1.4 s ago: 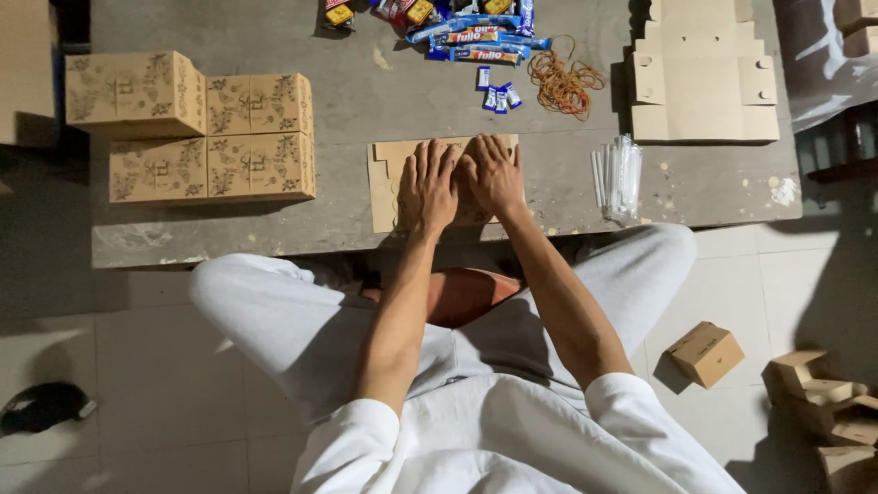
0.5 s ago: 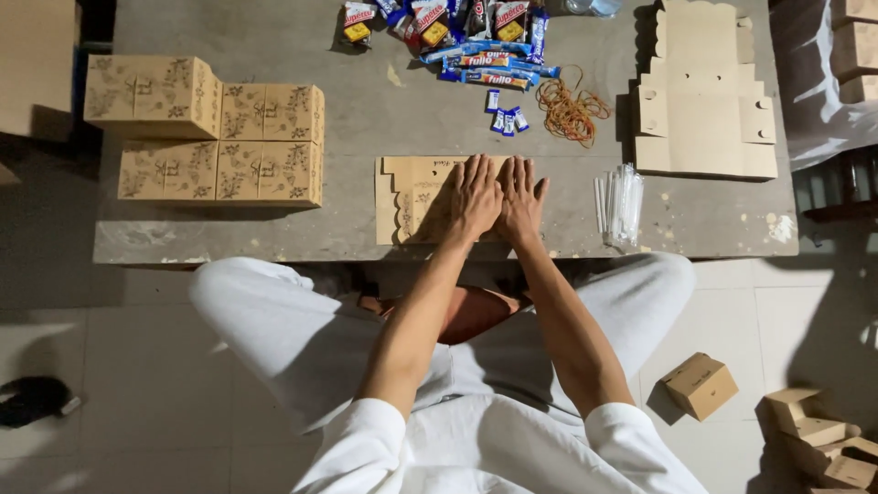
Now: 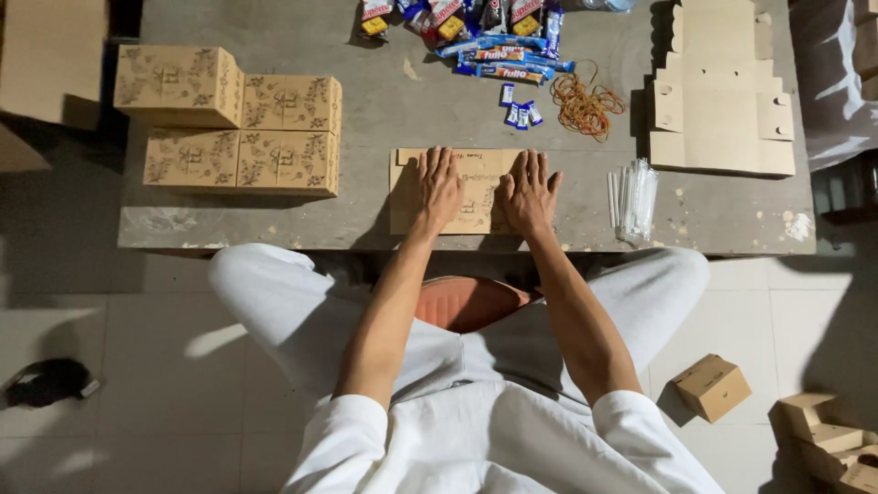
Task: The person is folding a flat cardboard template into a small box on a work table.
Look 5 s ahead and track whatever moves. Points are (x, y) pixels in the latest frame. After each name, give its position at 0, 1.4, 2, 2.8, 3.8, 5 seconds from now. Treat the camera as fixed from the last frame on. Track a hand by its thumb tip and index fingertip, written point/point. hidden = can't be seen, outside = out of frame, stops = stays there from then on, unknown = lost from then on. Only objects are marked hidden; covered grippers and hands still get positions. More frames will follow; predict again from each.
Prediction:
flat brown cardboard box template: (464, 192) (462, 191) (465, 195) (471, 164) (461, 159) (462, 159)
left hand: (459, 176)/(454, 154) (402, 212)/(398, 185) (410, 219)/(397, 190) (410, 216)/(399, 186) (503, 230)/(483, 201) (493, 234)/(484, 202)
right hand: (505, 176)/(523, 152) (507, 175)/(522, 153) (463, 244)/(462, 195) (523, 72)/(525, 52) (538, 213)/(539, 219) (537, 208)/(526, 213)

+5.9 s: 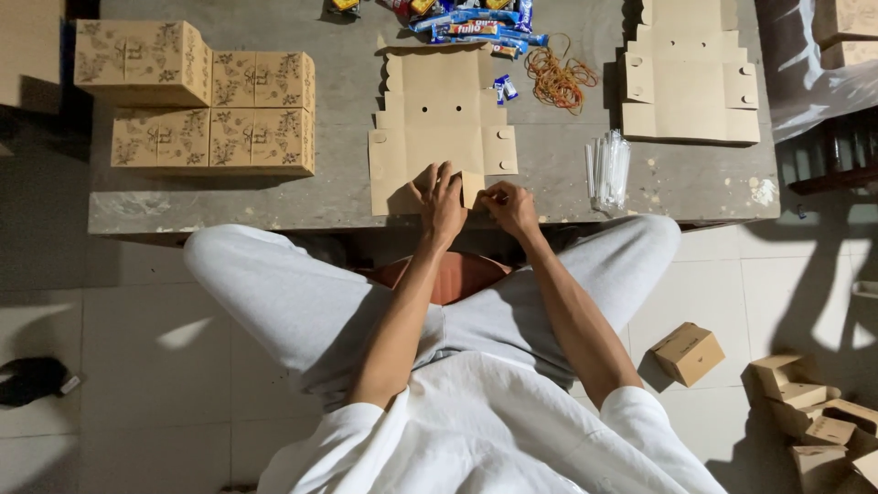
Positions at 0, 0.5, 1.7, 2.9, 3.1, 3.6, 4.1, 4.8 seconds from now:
left hand: (462, 202)/(461, 180) (457, 186)/(464, 160) (475, 205)/(478, 181) (472, 207)/(478, 181) (468, 207)/(478, 181) (476, 204)/(478, 182) (476, 205)/(480, 187) (483, 200)/(484, 160)
right hand: (484, 198)/(487, 191) (486, 199)/(483, 180) (479, 219)/(480, 211) (484, 209)/(483, 176) (483, 207)/(481, 179) (481, 215)/(481, 212) (510, 185)/(510, 177) (501, 179)/(511, 182)

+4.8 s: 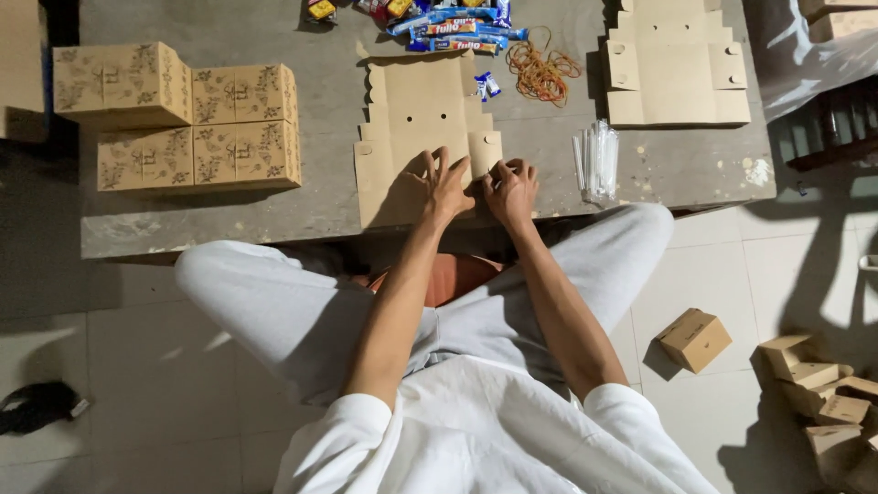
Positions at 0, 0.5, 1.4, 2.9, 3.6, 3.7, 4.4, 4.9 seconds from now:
left hand: (470, 200)/(468, 159) (456, 204)/(460, 177) (461, 202)/(457, 135) (448, 200)/(449, 153) (463, 197)/(452, 156) (467, 197)/(453, 157) (455, 194)/(453, 162) (454, 190)/(449, 153)
right hand: (486, 177)/(496, 179) (490, 163)/(482, 154) (464, 180)/(462, 171) (456, 181)/(459, 160) (450, 160)/(455, 141) (450, 156)/(456, 138) (451, 161)/(457, 141) (452, 177)/(455, 165)

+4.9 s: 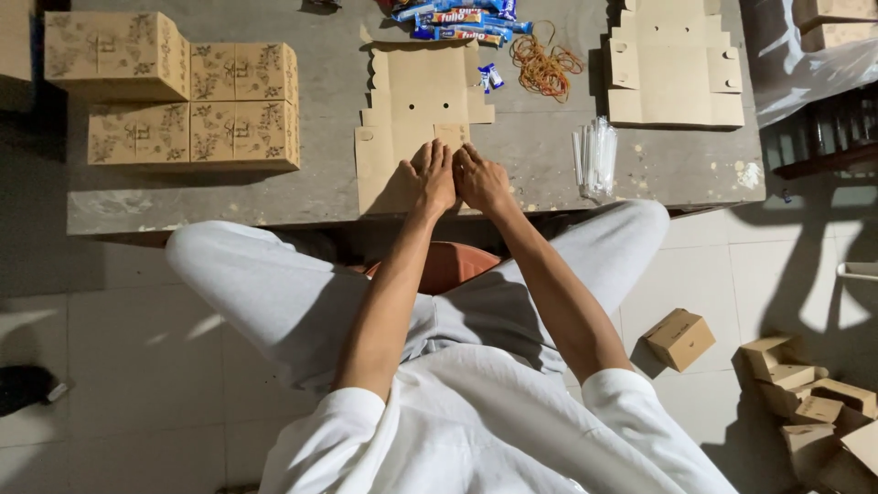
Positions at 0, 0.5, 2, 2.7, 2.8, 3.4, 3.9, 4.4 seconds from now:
left hand: (452, 183)/(448, 145) (447, 185)/(446, 146) (430, 200)/(429, 167) (392, 217)/(358, 200) (392, 216)/(358, 199) (402, 213)/(387, 181) (424, 231)/(417, 180) (408, 224)/(401, 196)
right hand: (451, 169)/(455, 157) (456, 183)/(455, 173) (428, 178)/(433, 164) (402, 213)/(421, 171) (399, 213)/(422, 172) (410, 203)/(424, 173) (423, 178)/(425, 175) (414, 200)/(411, 170)

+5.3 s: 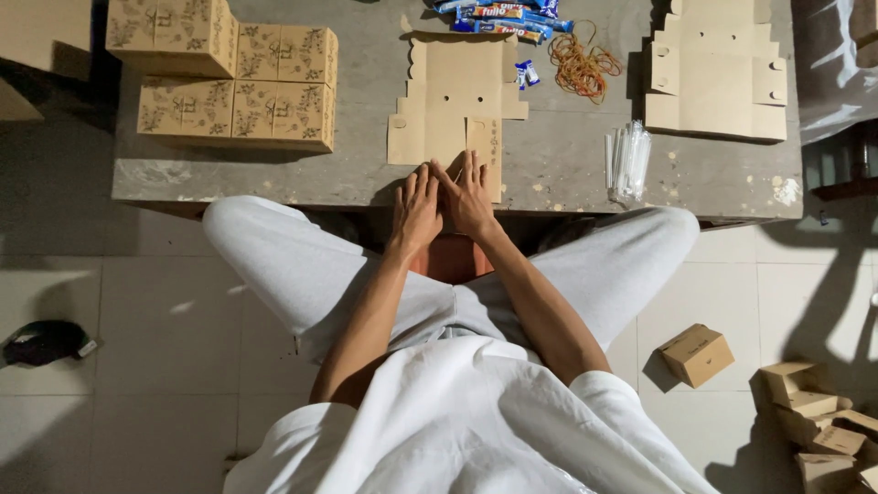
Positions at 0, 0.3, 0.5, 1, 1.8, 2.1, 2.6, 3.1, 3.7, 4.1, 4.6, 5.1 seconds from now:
left hand: (438, 216)/(435, 179) (436, 217)/(434, 181) (435, 217)/(434, 181) (435, 236)/(431, 193) (437, 238)/(433, 211) (437, 223)/(432, 191) (432, 187)/(431, 175) (421, 195)/(397, 152) (427, 194)/(410, 147) (421, 184)/(399, 137) (429, 186)/(421, 151) (432, 188)/(434, 160)
right hand: (448, 195)/(433, 159) (441, 200)/(431, 165) (437, 200)/(431, 165) (433, 199)/(430, 166) (431, 191)/(431, 164) (436, 192)/(429, 165) (444, 206)/(431, 166) (440, 184)/(432, 149) (431, 171)/(427, 148) (435, 177)/(427, 145) (444, 184)/(446, 143) (445, 184)/(455, 140)

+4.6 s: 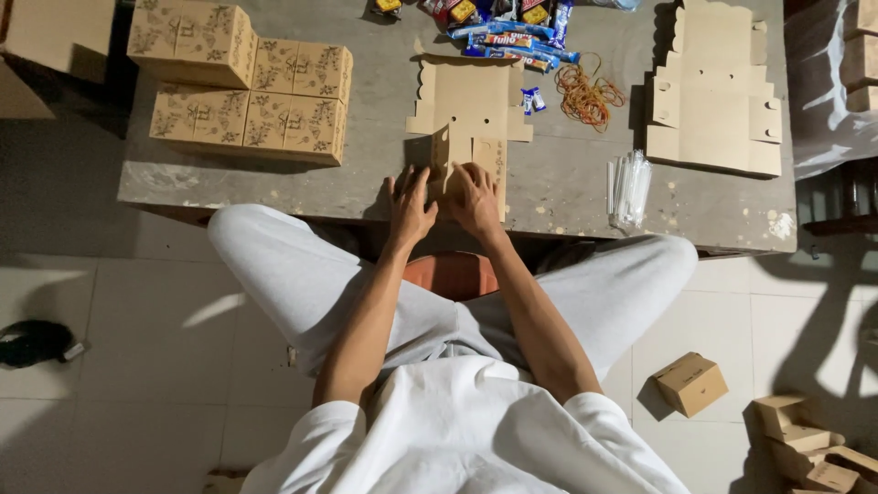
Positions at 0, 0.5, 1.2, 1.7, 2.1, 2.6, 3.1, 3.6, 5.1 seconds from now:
left hand: (436, 202)/(430, 168) (439, 204)/(442, 177) (441, 205)/(436, 182) (441, 204)/(435, 182) (440, 190)/(436, 169) (442, 167)/(438, 145) (443, 160)/(438, 140) (437, 199)/(435, 176) (435, 161)/(431, 135)
right hand: (451, 201)/(454, 161) (452, 202)/(464, 159) (448, 203)/(453, 170) (448, 200)/(451, 170) (448, 201)/(452, 170) (450, 201)/(452, 170) (451, 201)/(453, 168) (450, 203)/(455, 169) (453, 157)/(446, 122)

